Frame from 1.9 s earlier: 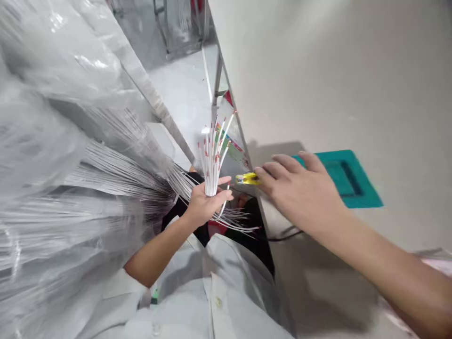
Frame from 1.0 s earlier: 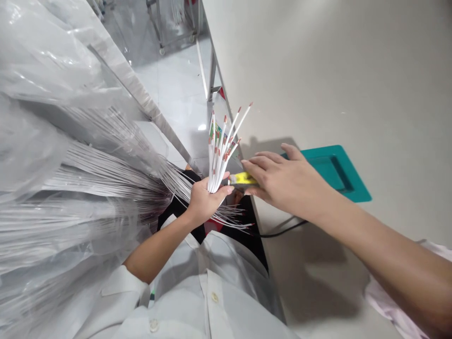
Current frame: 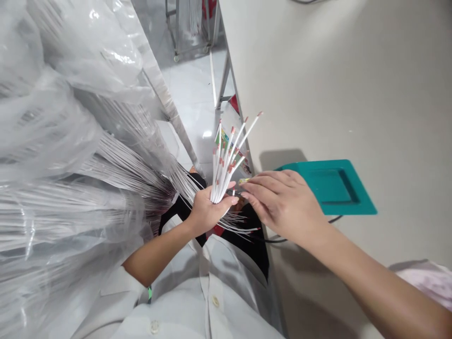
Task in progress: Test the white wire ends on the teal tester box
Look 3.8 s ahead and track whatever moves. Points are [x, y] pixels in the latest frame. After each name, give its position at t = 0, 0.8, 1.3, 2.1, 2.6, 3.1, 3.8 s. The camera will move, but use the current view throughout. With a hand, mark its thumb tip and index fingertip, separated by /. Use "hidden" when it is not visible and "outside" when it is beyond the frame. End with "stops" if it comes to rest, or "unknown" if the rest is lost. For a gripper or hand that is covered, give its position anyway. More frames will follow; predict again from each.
bundle of white wires with red tips: [221, 181] [239, 202] [223, 174] [216, 178] [201, 189] [211, 190] [189, 184]
left hand: [237, 199]/[234, 183] [228, 213]/[235, 203] [241, 191]/[236, 176] [231, 193]/[225, 181] [218, 208]/[218, 208] [222, 209]/[219, 212] [210, 193]/[211, 196]
right hand: [246, 193]/[241, 186] [238, 201]/[242, 213] [269, 181]/[261, 177] [251, 195]/[249, 173] [220, 202]/[217, 199] [220, 204]/[216, 200] [223, 202]/[220, 204]

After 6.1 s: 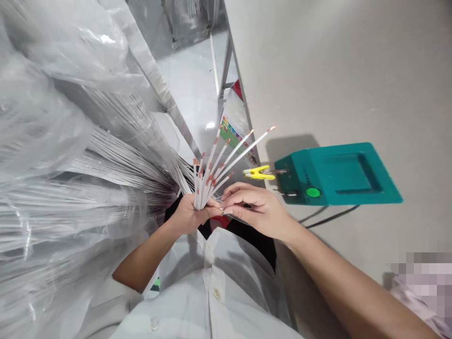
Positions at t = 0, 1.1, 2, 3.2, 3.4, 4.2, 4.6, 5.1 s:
bundle of white wires with red tips: [204, 188] [197, 183] [198, 186] [205, 193] [202, 195] [220, 190] [213, 174] [226, 165]
left hand: [223, 211]/[223, 215] [220, 200]/[221, 201] [220, 195]/[222, 195] [222, 205]/[225, 204] [219, 207]/[222, 207] [225, 205]/[226, 206] [229, 189]/[227, 176] [247, 180]/[243, 167]
right hand: [227, 208]/[223, 212] [228, 199]/[222, 183] [237, 197]/[230, 202] [228, 199]/[221, 199] [225, 202]/[220, 202] [238, 201]/[232, 203] [262, 188]/[254, 176] [272, 171]/[271, 173]

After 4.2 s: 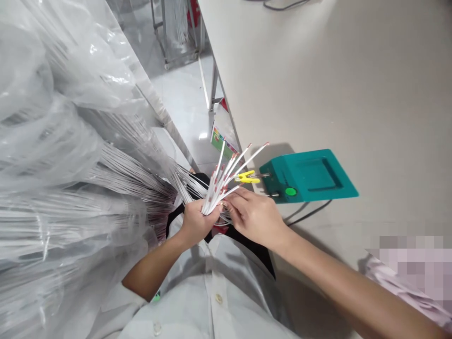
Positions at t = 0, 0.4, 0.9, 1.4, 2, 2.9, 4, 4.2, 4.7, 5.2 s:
bundle of white wires with red tips: [215, 194] [208, 181] [218, 172] [225, 173] [216, 175] [204, 185] [200, 186] [192, 182] [205, 190] [204, 187]
left hand: [220, 208]/[221, 209] [222, 193]/[220, 182] [237, 184]/[233, 173] [239, 187]/[236, 177] [232, 187]/[227, 176] [223, 195]/[224, 199] [214, 193]/[216, 192] [207, 188]/[210, 189] [219, 198]/[222, 196] [220, 199]/[219, 199]
right hand: [231, 203]/[226, 206] [249, 190]/[242, 180] [257, 176]/[257, 178] [257, 174]/[260, 177] [247, 184]/[246, 169] [229, 190]/[225, 189] [222, 198]/[222, 208] [241, 185]/[236, 188] [218, 204]/[209, 209] [224, 197]/[220, 196]

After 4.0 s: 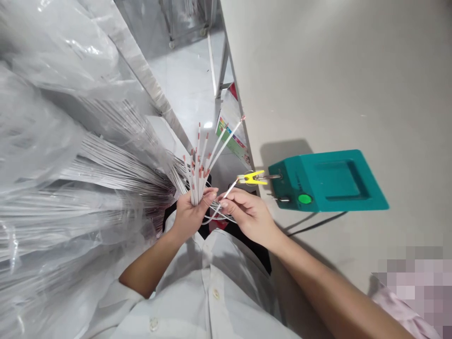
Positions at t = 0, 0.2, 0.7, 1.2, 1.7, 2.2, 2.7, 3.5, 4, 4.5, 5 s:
bundle of white wires with red tips: [198, 186] [190, 181] [204, 190] [203, 187] [215, 197] [201, 187] [211, 192] [198, 191] [201, 190] [188, 188] [195, 191]
left hand: [214, 194]/[216, 192] [206, 189]/[209, 189] [219, 202]/[222, 199] [219, 202]/[219, 201] [219, 211]/[218, 216] [215, 200]/[215, 202] [220, 206]/[220, 206] [225, 209]/[222, 210] [223, 208]/[221, 206] [215, 199]/[214, 200] [220, 205]/[219, 206]
right hand: [222, 201]/[221, 211] [245, 188]/[239, 191] [217, 206]/[206, 212] [225, 200]/[220, 199] [228, 208]/[220, 210] [228, 205]/[222, 203] [225, 207]/[217, 208] [225, 206]/[225, 207] [226, 203]/[224, 204] [222, 200]/[222, 203] [221, 201]/[219, 203]

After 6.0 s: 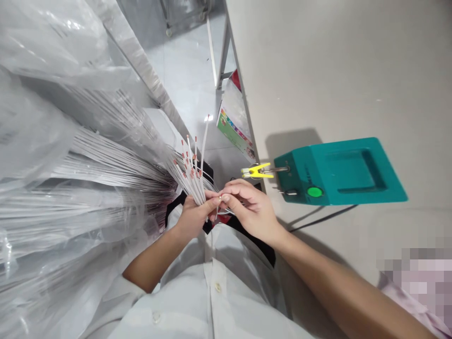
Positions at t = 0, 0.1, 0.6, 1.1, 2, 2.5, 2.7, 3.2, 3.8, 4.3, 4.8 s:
bundle of white wires with red tips: [194, 185] [194, 185] [197, 186] [207, 185] [201, 187] [200, 188] [206, 190] [209, 184] [214, 163] [219, 161] [223, 163]
left hand: [221, 199]/[222, 202] [218, 196]/[220, 199] [219, 199]/[223, 202] [221, 200]/[222, 201] [229, 199]/[224, 198] [222, 199]/[221, 198] [221, 201]/[222, 199] [226, 200]/[226, 200] [231, 182]/[234, 168] [243, 178]/[241, 164] [243, 180]/[240, 166]
right hand: [224, 195]/[221, 199] [226, 196]/[222, 198] [228, 196]/[219, 197] [226, 201]/[220, 198] [225, 197]/[220, 189] [227, 200]/[222, 199] [229, 197]/[226, 204] [230, 198]/[224, 197] [269, 171]/[263, 169] [268, 165]/[274, 174] [259, 174]/[256, 157]

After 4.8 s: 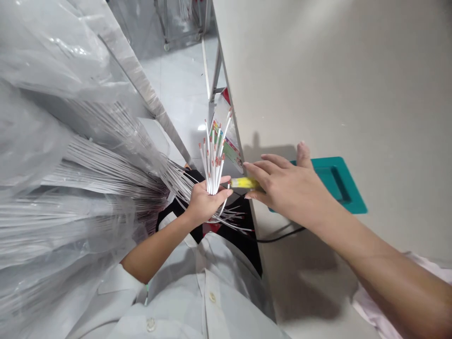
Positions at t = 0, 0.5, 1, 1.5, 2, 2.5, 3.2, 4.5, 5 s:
bundle of white wires with red tips: [213, 174] [196, 180] [193, 193] [197, 191] [208, 201] [183, 191] [180, 187] [189, 195] [193, 197]
left hand: [232, 191]/[230, 178] [218, 196]/[214, 183] [215, 209]/[216, 210] [216, 206]/[218, 205] [221, 225]/[213, 229] [204, 201]/[206, 208] [200, 197]/[201, 195] [205, 206]/[206, 213] [212, 208]/[212, 212]
right hand: [246, 185]/[243, 170] [240, 195]/[236, 180] [217, 205]/[216, 205] [220, 207]/[214, 201] [213, 212]/[210, 212] [216, 204]/[217, 209] [217, 210]/[210, 204] [221, 202]/[217, 202] [218, 204]/[215, 210]

